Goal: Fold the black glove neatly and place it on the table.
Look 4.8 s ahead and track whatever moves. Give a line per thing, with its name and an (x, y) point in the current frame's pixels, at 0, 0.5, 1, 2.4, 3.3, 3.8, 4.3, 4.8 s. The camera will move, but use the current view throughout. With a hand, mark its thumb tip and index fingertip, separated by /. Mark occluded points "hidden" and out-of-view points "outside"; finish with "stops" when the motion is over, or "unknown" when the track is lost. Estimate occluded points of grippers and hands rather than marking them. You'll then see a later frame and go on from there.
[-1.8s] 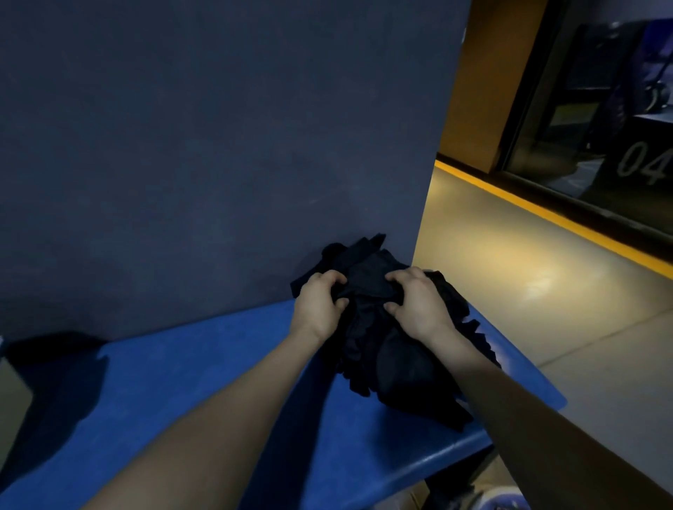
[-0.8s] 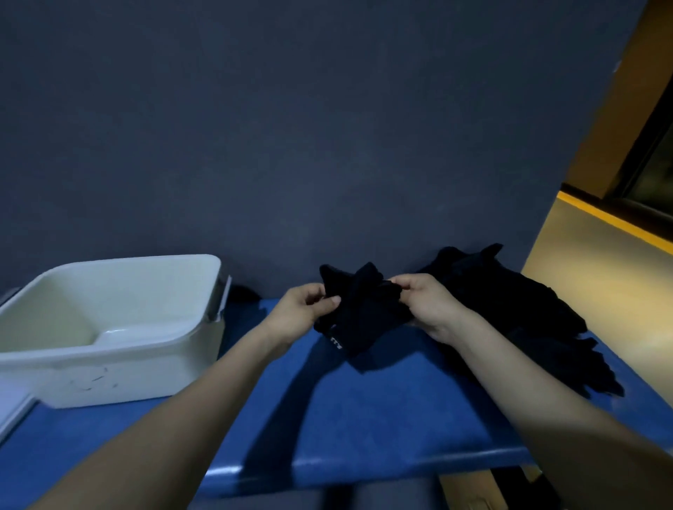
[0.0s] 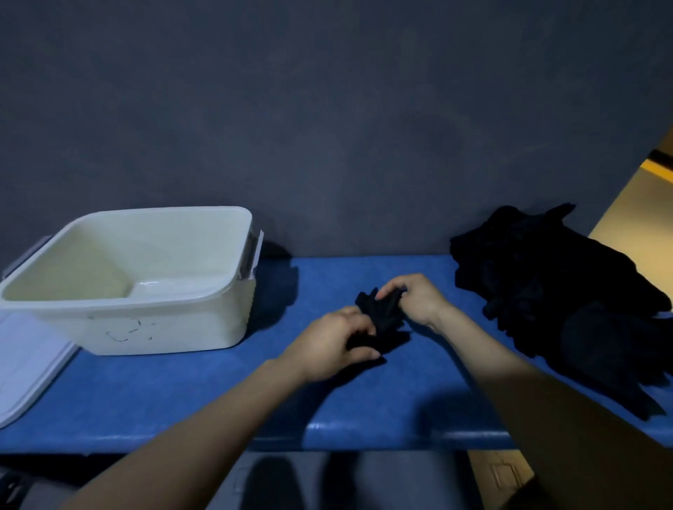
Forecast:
black fingerless glove: (381, 321) (379, 351) (373, 350) (372, 362) stops
black fingerless glove: (605, 352) (605, 352) (605, 352) (601, 347) (539, 293) (399, 299) (387, 280) (390, 291)
left hand: (380, 352)/(372, 333) (362, 346)/(359, 326) (375, 349)/(370, 319) (570, 329)/(565, 299) (515, 273)/(513, 265) (370, 273)/(372, 271) (382, 285)/(389, 273) (362, 288)/(379, 312)
right hand: (412, 303)/(379, 301) (409, 326)/(406, 312) (390, 321)/(389, 318) (596, 318)/(610, 280) (535, 283)/(536, 240) (431, 289)/(434, 289) (404, 249)/(400, 278) (416, 296)/(408, 283)

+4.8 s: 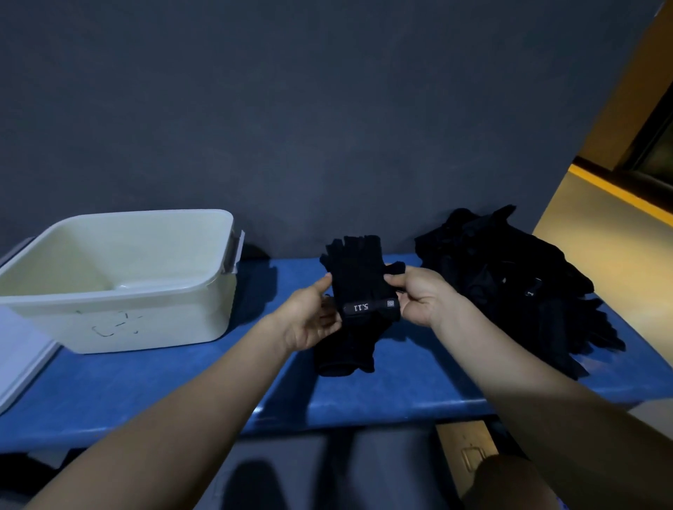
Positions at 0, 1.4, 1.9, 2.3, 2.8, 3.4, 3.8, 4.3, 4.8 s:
black fingerless glove: (345, 350) (345, 350) (338, 355) (345, 321) (343, 322) (317, 263) (308, 264) (306, 267) (325, 264)
black fingerless glove: (360, 280) (340, 326) (339, 324) (343, 307) (342, 310) (317, 254) (307, 257) (306, 260) (322, 257)
left hand: (335, 278)/(350, 299) (305, 319)/(303, 305) (318, 355)/(325, 328) (321, 303)/(313, 312) (322, 312)/(306, 324) (299, 252)/(302, 253) (283, 263)/(294, 246) (281, 272)/(294, 251) (315, 253)/(313, 238)
right hand: (382, 284)/(375, 272) (377, 312)/(382, 302) (368, 348)/(355, 336) (361, 297)/(370, 309) (360, 329)/(358, 305) (338, 272)/(332, 255) (328, 265)/(317, 252) (329, 268)/(316, 256) (421, 262)/(413, 247)

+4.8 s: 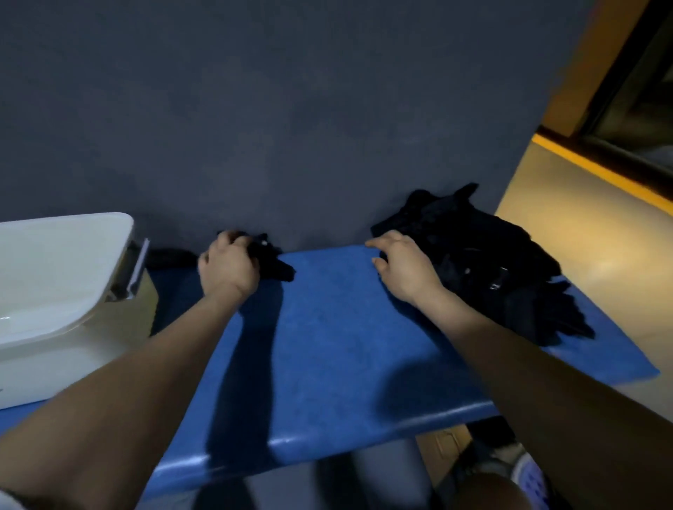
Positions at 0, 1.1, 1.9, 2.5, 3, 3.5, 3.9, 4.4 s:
black fingerless glove: (267, 266) (267, 264) (239, 260) stops
black fingerless glove: (264, 258) (266, 257) (241, 252) stops
black fingerless glove: hidden hidden (488, 310) (395, 246) (300, 303) (267, 323) (266, 333) (277, 337)
left hand: (252, 255)/(250, 236) (245, 244)/(252, 222) (460, 290)/(454, 265) (364, 228)/(376, 230) (271, 260)/(264, 259) (244, 276)/(235, 281) (251, 277)/(242, 281) (262, 277)/(254, 280)
right hand: (376, 257)/(367, 239) (305, 257)/(292, 242) (499, 275)/(505, 275) (402, 220)/(407, 199) (302, 269)/(311, 275) (289, 265)/(283, 273) (279, 290)/(267, 283) (298, 288)/(315, 291)

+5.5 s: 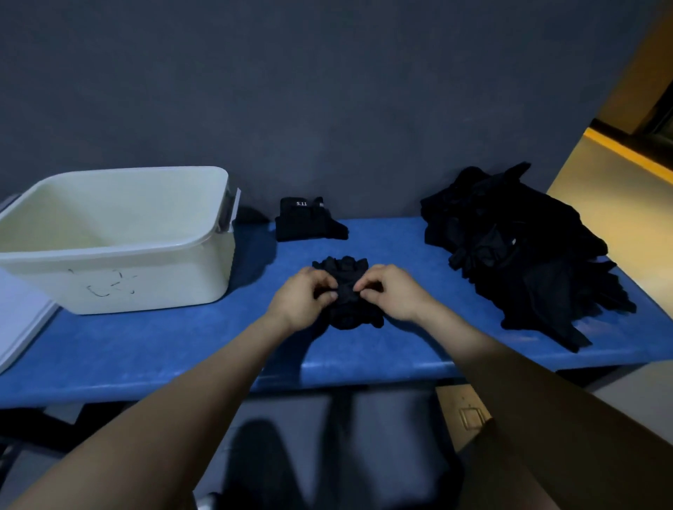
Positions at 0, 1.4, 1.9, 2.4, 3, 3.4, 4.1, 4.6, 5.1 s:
black fingerless glove: (346, 294) (354, 294) (360, 293) (365, 297) (352, 304) stops
black fingerless glove: (547, 305) (547, 305) (547, 305) (547, 305) (541, 297) (549, 292) (414, 255) (363, 240) (366, 251)
left hand: (333, 292)/(334, 286) (349, 307)/(339, 275) (356, 293)/(355, 262) (367, 263)/(366, 249) (534, 287)/(521, 257) (540, 271)/(531, 268) (388, 231)/(376, 225) (351, 234)/(345, 228) (337, 238)/(320, 241)
right hand: (362, 291)/(353, 287) (375, 291)/(372, 280) (358, 256)/(362, 250) (401, 241)/(396, 241) (562, 304)/(574, 289) (566, 299)/(576, 287) (407, 235)/(410, 234) (397, 238)/(395, 246) (386, 251)/(389, 236)

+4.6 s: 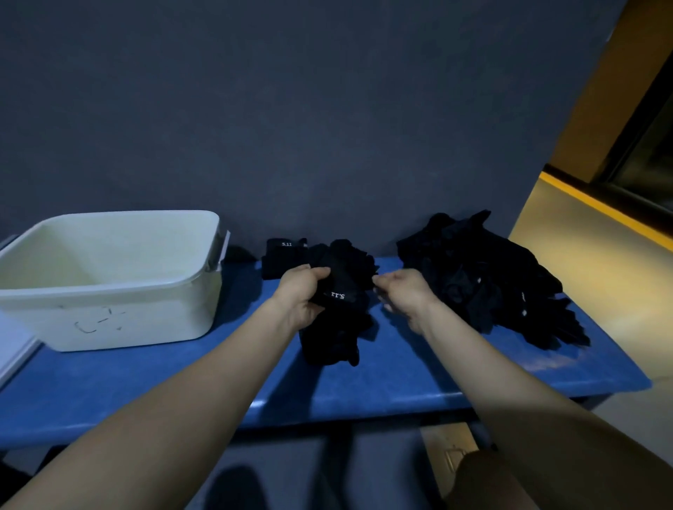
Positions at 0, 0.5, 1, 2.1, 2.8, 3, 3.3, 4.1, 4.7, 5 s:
black fingerless glove: (342, 279) (344, 288) (349, 288) (368, 289) (344, 299) (342, 298) (347, 297) (426, 328) (444, 336) (459, 335)
left hand: (330, 273)/(326, 268) (318, 276)/(302, 280) (316, 290)/(314, 281) (335, 278)/(338, 277) (327, 294)/(326, 286) (325, 300)/(326, 276) (328, 294)/(329, 279) (382, 320)/(385, 309) (440, 337)/(431, 304) (456, 319)/(443, 297)
right hand: (373, 277)/(371, 284) (363, 289)/(366, 275) (369, 286)/(372, 268) (379, 277)/(374, 263) (363, 292)/(360, 278) (364, 316)/(356, 282) (376, 317)/(366, 280) (446, 319)/(438, 304) (470, 307)/(478, 300) (515, 277)/(508, 275)

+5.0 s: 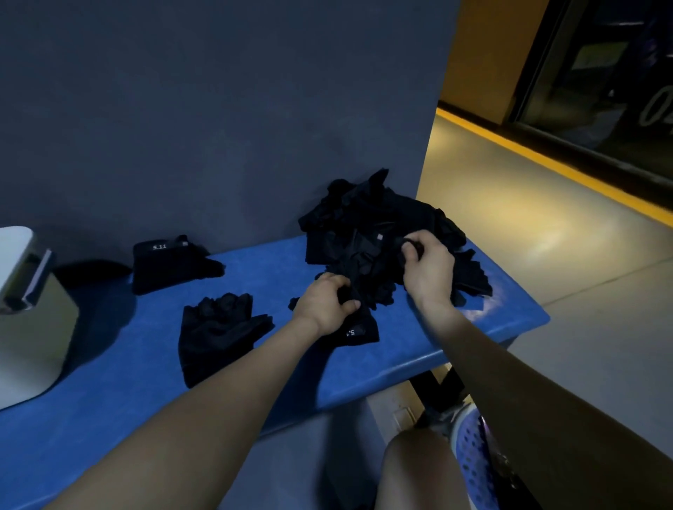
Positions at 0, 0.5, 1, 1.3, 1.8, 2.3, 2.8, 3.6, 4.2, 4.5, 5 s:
black fingerless glove: (217, 334) (217, 334) (217, 334) (217, 334) (217, 334) (217, 334) (217, 334) (219, 370) (211, 361) (205, 348) (206, 350)
black fingerless glove: (354, 319) (320, 316) stops
black fingerless glove: (408, 256) (401, 228) (332, 223) (254, 239) (220, 280) (209, 279) (201, 303) (214, 328) (209, 330) (206, 333) (207, 336)
left hand: (359, 297)/(346, 274) (353, 253)/(340, 232) (305, 233)/(301, 229) (201, 218)/(204, 228) (183, 257)/(194, 262) (186, 265)/(198, 262) (179, 290)/(190, 288) (193, 340)/(169, 313) (191, 381)/(200, 336) (176, 334)/(177, 340) (184, 330)/(151, 359)
right hand: (410, 240)/(406, 239) (416, 191)/(408, 190) (352, 188)/(346, 191) (294, 217)/(284, 218) (254, 244)/(242, 253) (213, 266)/(215, 275) (220, 298)/(228, 298) (240, 317)/(255, 309) (244, 347)/(226, 338) (223, 323)/(226, 317) (228, 318)/(247, 312)

